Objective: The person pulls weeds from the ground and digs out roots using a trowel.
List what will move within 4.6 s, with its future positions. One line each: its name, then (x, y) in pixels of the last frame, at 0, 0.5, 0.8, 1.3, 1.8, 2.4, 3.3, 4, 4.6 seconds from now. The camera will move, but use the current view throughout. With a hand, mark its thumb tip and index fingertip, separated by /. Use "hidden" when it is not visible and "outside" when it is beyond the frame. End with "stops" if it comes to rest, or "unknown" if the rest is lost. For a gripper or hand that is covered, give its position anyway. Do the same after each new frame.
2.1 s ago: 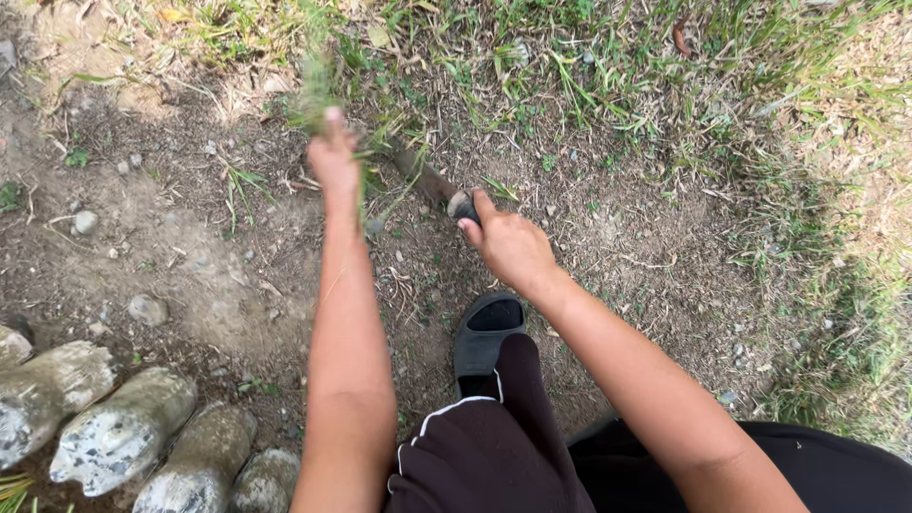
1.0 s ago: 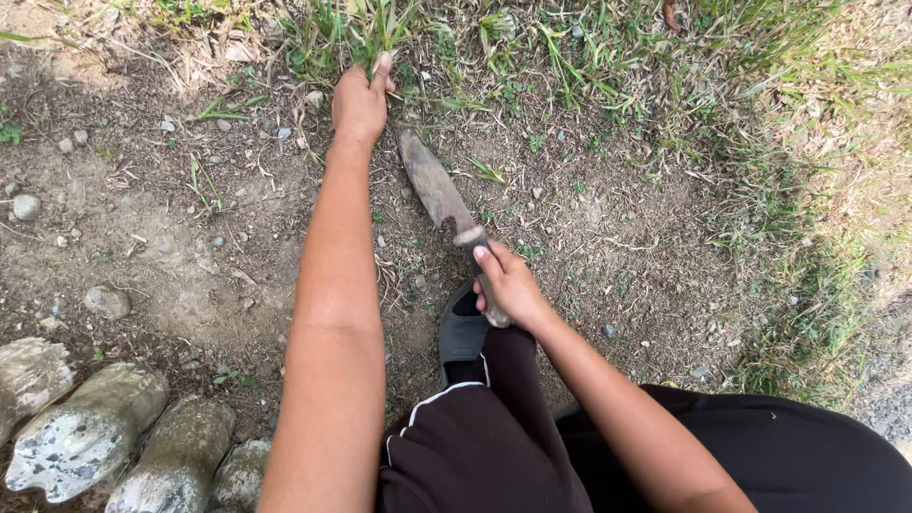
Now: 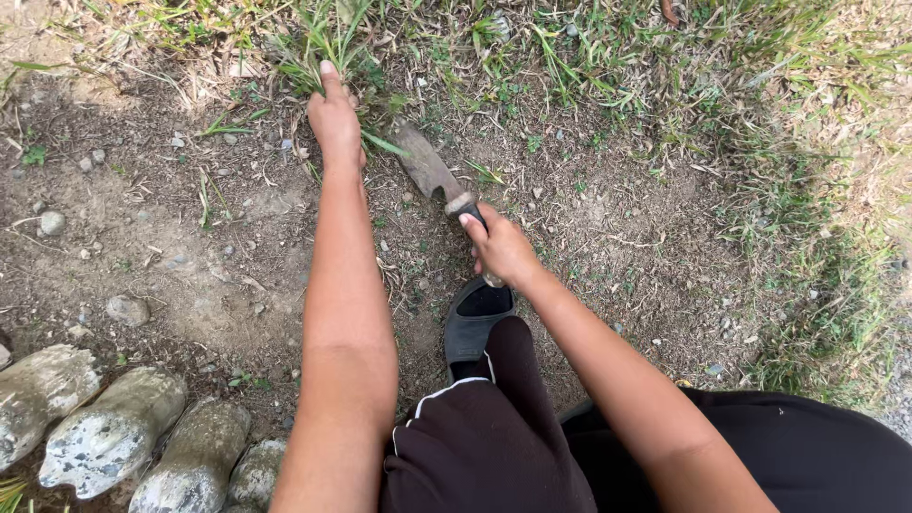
knife-like trowel with black handle: (449, 194) (417, 122) (466, 184) (524, 196) (518, 190) (530, 182) (532, 178) (588, 176) (587, 173)
bunch of green weeds: (333, 60) (352, 47) (178, 188) (334, 59) (360, 75) (439, 100) (452, 92) (358, 71) (507, 169)
left hand: (321, 67)/(342, 95) (334, 57)/(355, 94) (145, 182)/(188, 199) (352, 83)/(338, 84) (387, 96)/(381, 106) (416, 123)/(414, 106) (437, 113)/(423, 120) (381, 98)/(379, 88) (475, 187)/(484, 166)
right hand: (459, 218)/(461, 212) (436, 147)/(459, 140) (486, 212)/(491, 216) (544, 227)/(545, 229) (538, 225)/(543, 228) (558, 225)/(570, 188) (567, 226)/(576, 194) (625, 208)/(627, 177) (617, 207)/(621, 181)

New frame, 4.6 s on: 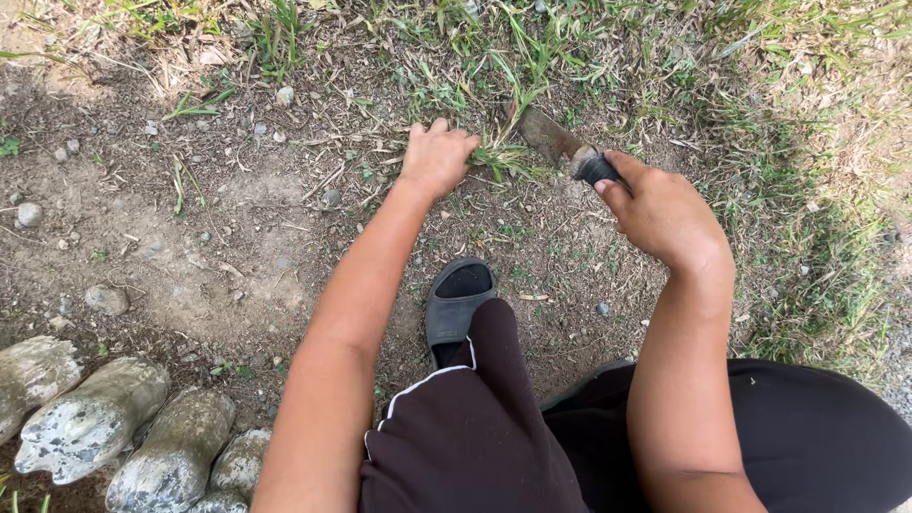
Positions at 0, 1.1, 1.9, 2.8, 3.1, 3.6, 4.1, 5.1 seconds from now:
knife-like trowel with black handle: (570, 150) (565, 164) (598, 151) (598, 160) (601, 158) (615, 170) (602, 181) (438, 175)
bunch of green weeds: (496, 150) (478, 58) (471, 80) (493, 67) (385, 47) (516, 102) (523, 73) (254, 32)
left hand: (464, 170)/(472, 148) (462, 88)/(454, 82) (450, 111)/(433, 104) (464, 92)/(463, 80) (407, 71)/(400, 68) (478, 122)/(495, 89) (487, 102)/(493, 73) (264, 3)/(265, 12)
right hand: (601, 183)/(607, 156) (585, 204)/(601, 180) (629, 191)/(639, 166) (625, 198)/(635, 182) (626, 194)/(638, 172) (644, 208)/(651, 187) (624, 218)/(633, 203) (466, 227)/(472, 176)

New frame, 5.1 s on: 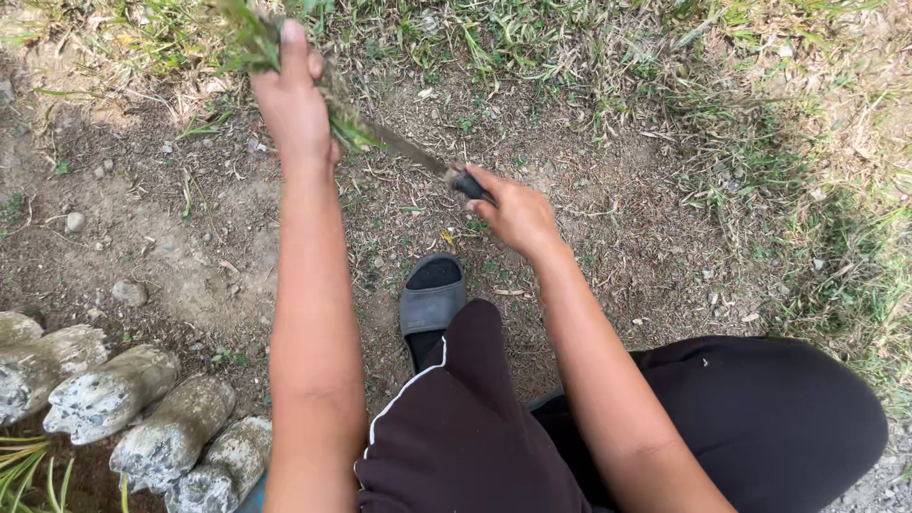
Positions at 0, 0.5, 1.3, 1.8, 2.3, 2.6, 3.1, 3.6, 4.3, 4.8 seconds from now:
knife-like trowel with black handle: (435, 164) (638, 129) (603, 137) (555, 220) (514, 228) (491, 200) (493, 164) (491, 196) (497, 202) (490, 191)
bunch of green weeds: (278, 60) (370, 69) (470, 79) (469, 103) (518, 137) (518, 89) (553, 74) (494, 70) (502, 47) (470, 29)
right hand: (462, 208)/(466, 164) (626, 173)/(660, 145) (612, 187)/(631, 159) (562, 262)/(580, 241) (519, 262)/(526, 252) (490, 233)/(499, 224) (485, 196)/(488, 191) (484, 230)/(491, 221) (499, 234)/(498, 224) (495, 219)/(496, 211)

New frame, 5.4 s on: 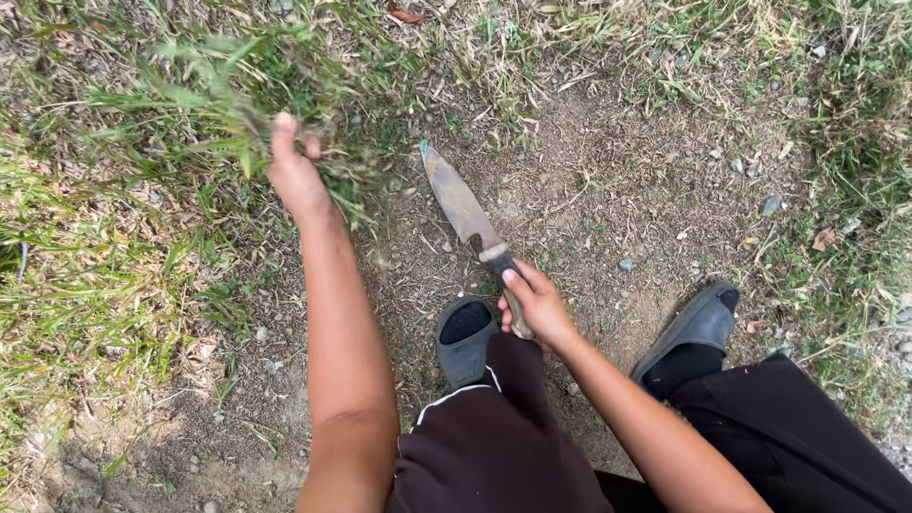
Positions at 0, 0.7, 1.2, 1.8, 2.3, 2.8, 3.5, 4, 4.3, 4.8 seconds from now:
knife-like trowel with black handle: (483, 239) (455, 195) (466, 182) (484, 206) (489, 232) (480, 136) (532, 155) (521, 200) (517, 204) (507, 206)
bunch of green weeds: (271, 121) (432, 84) (414, 90) (385, 69) (448, 82) (387, 64) (235, 94) (307, 74) (447, 123) (320, 81)
left hand: (299, 120)/(299, 114) (418, 111)/(404, 94) (414, 117)/(397, 112) (405, 101)/(378, 75) (410, 98)/(415, 93) (409, 92)/(398, 79) (259, 99)/(244, 90) (337, 95)/(320, 87) (417, 147)/(416, 122) (338, 91)/(344, 105)
right hand: (502, 267)/(498, 250) (477, 226)/(475, 210) (489, 218)/(501, 178) (505, 238)/(500, 221) (508, 261)/(508, 241) (512, 168)/(520, 138) (549, 210)/(551, 182) (534, 240)/(537, 222) (532, 245)/(539, 224) (525, 252)/(533, 226)

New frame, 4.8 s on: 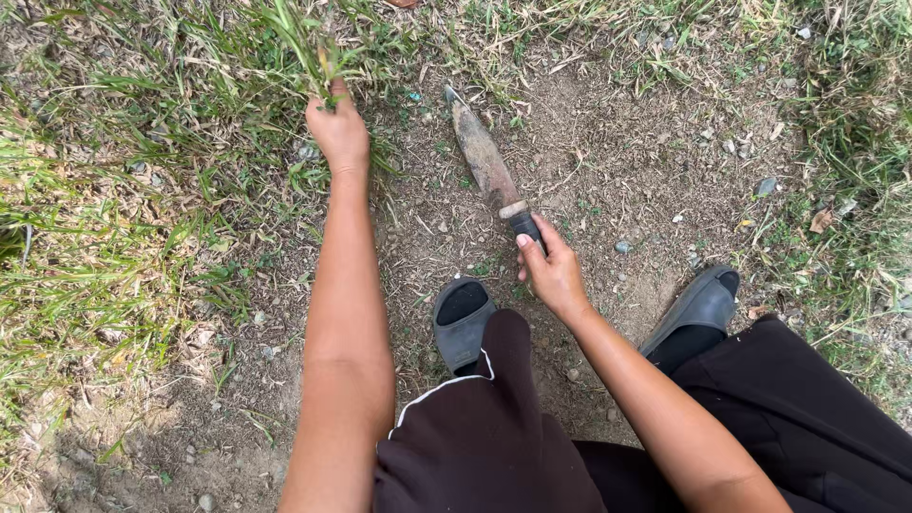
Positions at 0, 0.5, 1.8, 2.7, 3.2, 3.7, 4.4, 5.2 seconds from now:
knife-like trowel with black handle: (503, 195) (478, 213) (472, 200) (499, 196) (492, 196) (548, 157) (540, 175) (526, 191)
bunch of green weeds: (316, 68) (418, 115) (295, 54) hidden hidden hidden hidden hidden
left hand: (334, 78)/(341, 93) (387, 147)/(397, 113) (303, 64)/(300, 82) unknown
right hand: (521, 241)/(530, 216) (496, 251)/(501, 229) (495, 243)/(500, 216) (516, 236)/(522, 212) (510, 240)/(525, 217) (581, 196)/(585, 162) (570, 212)/(573, 197) (552, 216)/(540, 211)

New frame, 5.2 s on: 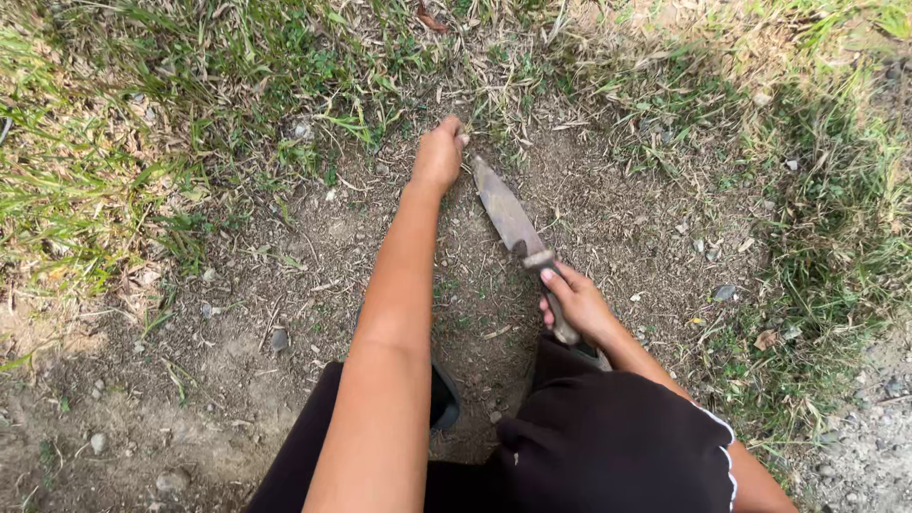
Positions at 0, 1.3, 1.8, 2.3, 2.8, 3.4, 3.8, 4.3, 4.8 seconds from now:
knife-like trowel with black handle: (527, 247) (518, 270) (537, 276) (561, 282) (542, 278) (530, 247) (522, 237) (528, 230) (542, 254)
left hand: (460, 144)/(458, 137) (399, 34)/(412, 57) (461, 149)/(460, 144) (441, 129)/(446, 114) (480, 188)/(480, 186) (499, 147)/(508, 121) (476, 146)/(472, 138) (414, 67)/(414, 67) (460, 142)/(450, 136)
right hand: (546, 277)/(536, 268) (540, 305)/(536, 278) (553, 298)/(550, 272) (580, 312)/(573, 290) (562, 301)/(558, 280) (545, 267)/(539, 252) (537, 260)/(532, 241) (538, 262)/(543, 237) (557, 278)/(556, 252)

